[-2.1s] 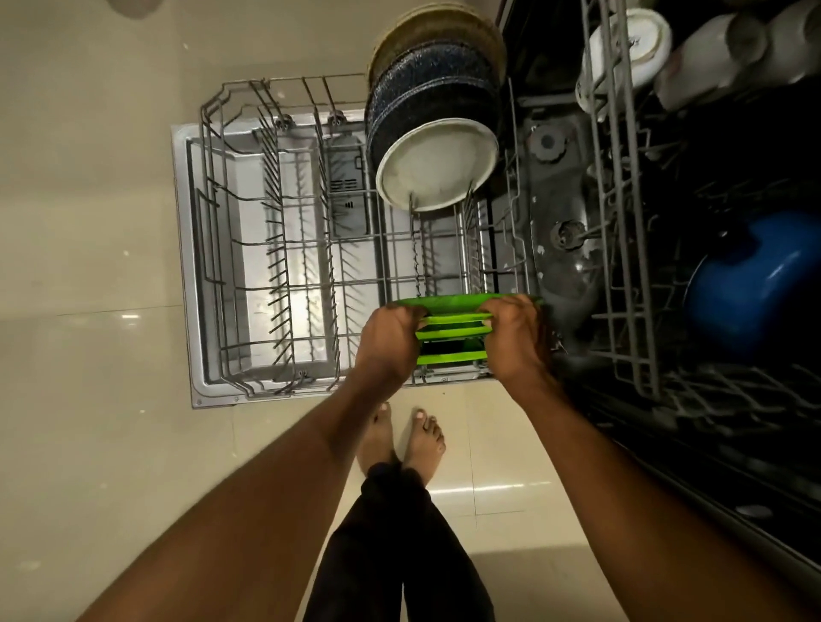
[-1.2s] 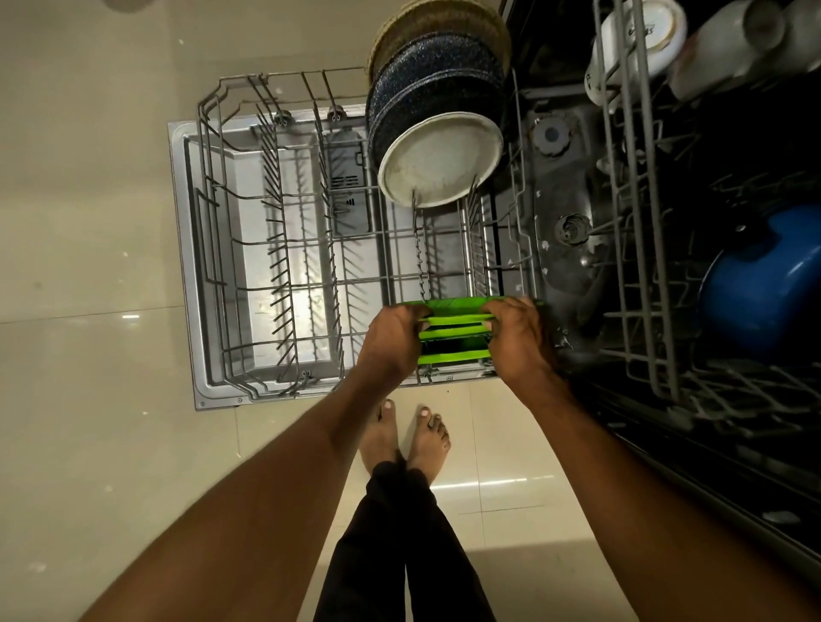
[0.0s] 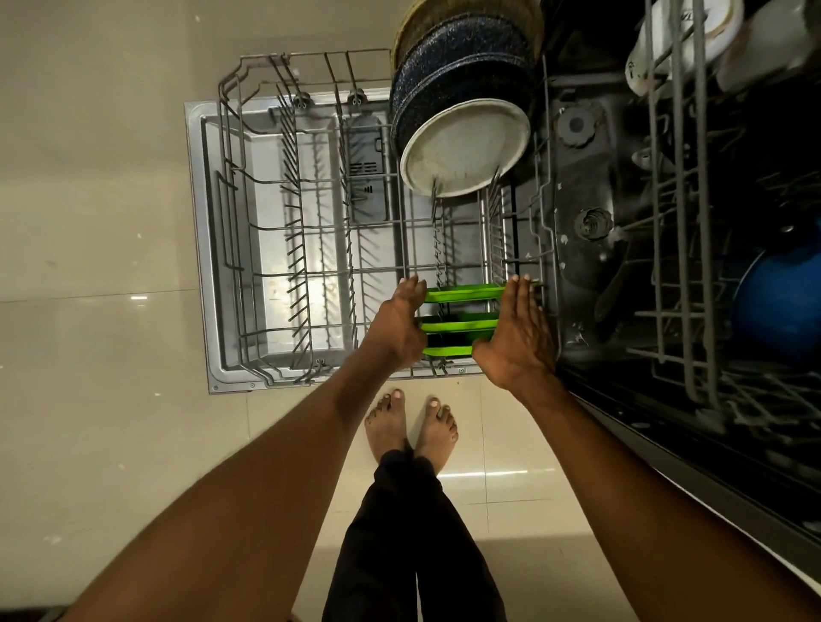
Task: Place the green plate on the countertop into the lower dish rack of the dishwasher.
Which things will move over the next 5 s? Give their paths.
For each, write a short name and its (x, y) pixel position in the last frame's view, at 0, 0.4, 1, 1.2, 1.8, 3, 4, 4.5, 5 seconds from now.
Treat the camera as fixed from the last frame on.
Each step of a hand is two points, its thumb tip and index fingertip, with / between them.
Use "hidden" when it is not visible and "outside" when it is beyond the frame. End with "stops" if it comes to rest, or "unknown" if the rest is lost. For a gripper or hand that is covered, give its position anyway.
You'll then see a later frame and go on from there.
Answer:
left hand: (407, 328)/(417, 276) (400, 355)/(406, 290) (116, 298)/(122, 167) outside unknown
right hand: (478, 341)/(519, 277) (436, 352)/(485, 295) (143, 305)/(190, 206) outside unknown

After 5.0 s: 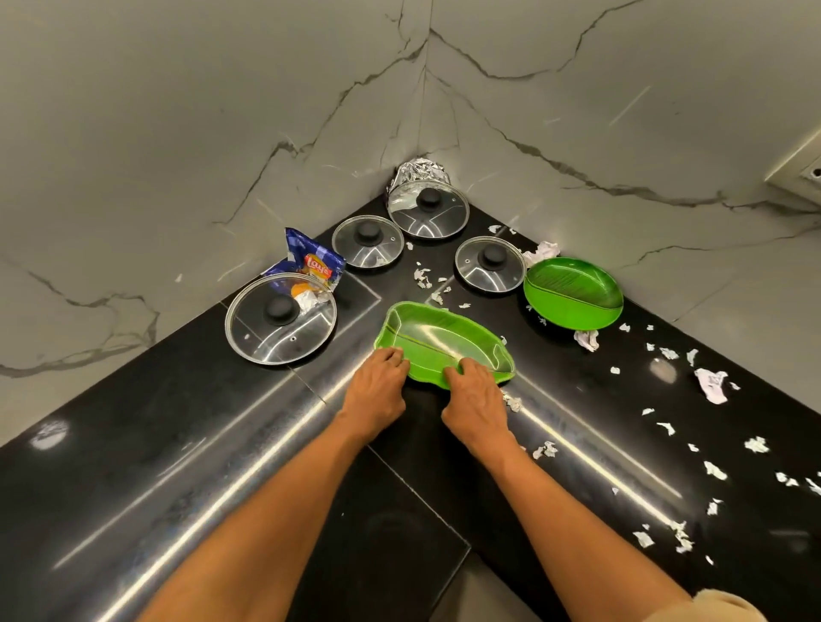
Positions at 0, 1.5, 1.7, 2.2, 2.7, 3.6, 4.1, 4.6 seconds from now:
green leaf-shaped plate: (443, 344) (469, 592) outside outside outside hidden hidden outside
left hand: (388, 390)/(401, 366) outside outside outside outside unknown
right hand: (459, 412)/(453, 390) outside outside outside outside unknown

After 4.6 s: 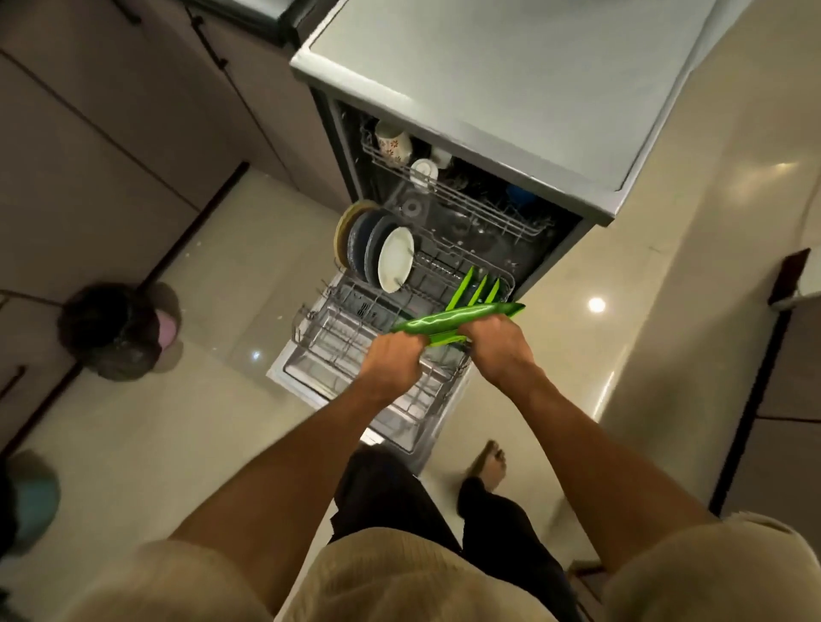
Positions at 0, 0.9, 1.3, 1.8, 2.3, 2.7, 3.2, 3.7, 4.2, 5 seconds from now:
green leaf-shaped plate: (457, 319) (461, 298) (453, 286) (454, 284) (451, 285) (447, 283) stops
left hand: (410, 351)/(422, 345) (441, 339)/(446, 323) (441, 323)/(439, 307) (442, 309)/(442, 295) (440, 312)/(437, 294) (438, 304)/(436, 293) (432, 304)/(430, 298) (437, 306)/(422, 294) (432, 325)/(409, 299) (306, 378)/(280, 353)
right hand: (469, 341)/(458, 332) (489, 293)/(462, 297) (479, 274)/(455, 281) (477, 279)/(463, 278) (466, 281)/(452, 270) (458, 285)/(450, 258) (455, 292)/(445, 259) (439, 292)/(444, 259) (433, 303)/(423, 272) (309, 374)/(296, 331)

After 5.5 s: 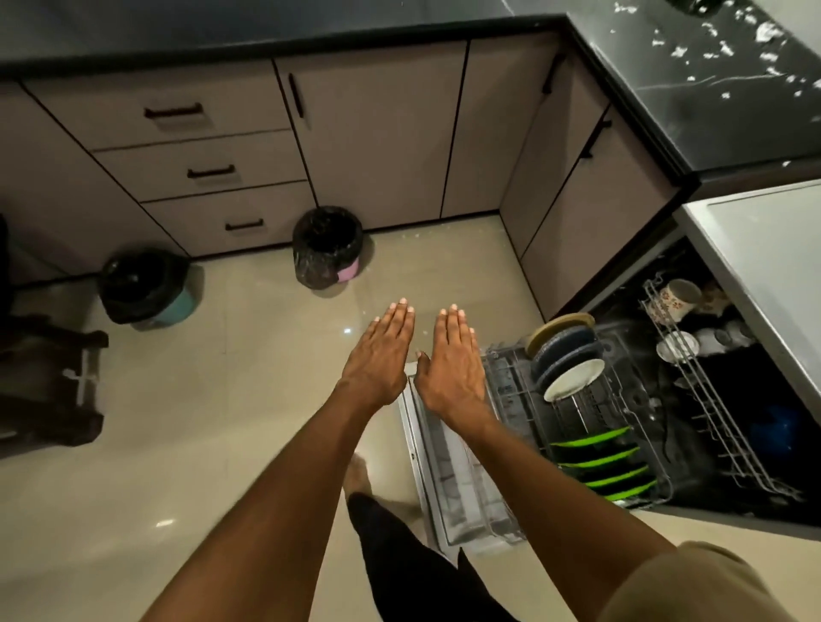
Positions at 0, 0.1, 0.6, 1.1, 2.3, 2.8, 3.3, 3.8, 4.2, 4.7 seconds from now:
left hand: (396, 354)/(407, 303) (386, 320)/(397, 271) (387, 152)/(404, 108) (405, 21)/outside outside outside outside outside outside outside
right hand: (421, 348)/(448, 307) (408, 319)/(435, 280) (403, 155)/(438, 122) (427, 23)/outside outside outside outside outside outside outside

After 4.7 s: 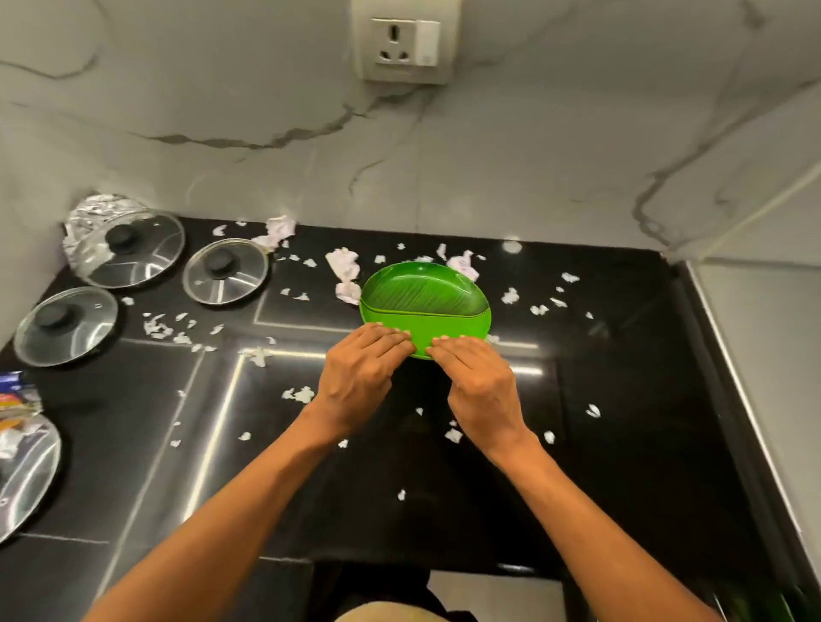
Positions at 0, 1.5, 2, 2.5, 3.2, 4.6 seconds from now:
round green plate: (425, 308) outside outside outside outside (764, 621)
left hand: (386, 350)/(410, 345) outside outside outside outside (754, 606)/(741, 594)
right hand: (457, 356)/(434, 349) outside outside outside outside outside

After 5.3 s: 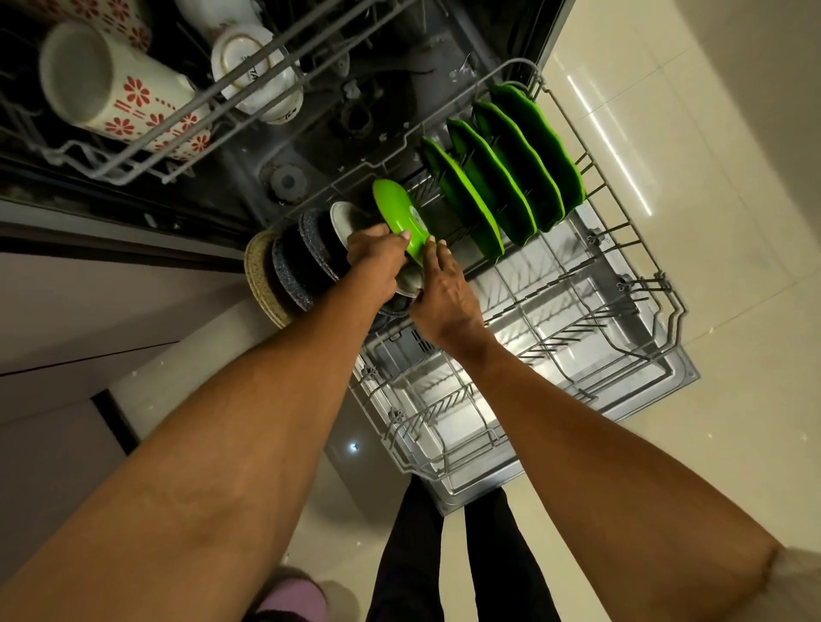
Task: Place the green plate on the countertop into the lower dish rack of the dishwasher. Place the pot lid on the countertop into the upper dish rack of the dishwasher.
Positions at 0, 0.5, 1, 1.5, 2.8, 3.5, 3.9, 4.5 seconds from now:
round green plate: (402, 219) (415, 206) (413, 207) (412, 222) hidden hidden hidden hidden
left hand: (410, 239)/(408, 233) (425, 228)/(412, 219) (416, 231)/(394, 227) (390, 271)/(377, 234) unknown
right hand: (427, 299)/(437, 235) (424, 301)/(439, 228) (422, 306)/(441, 226) (402, 333)/(415, 252) unknown

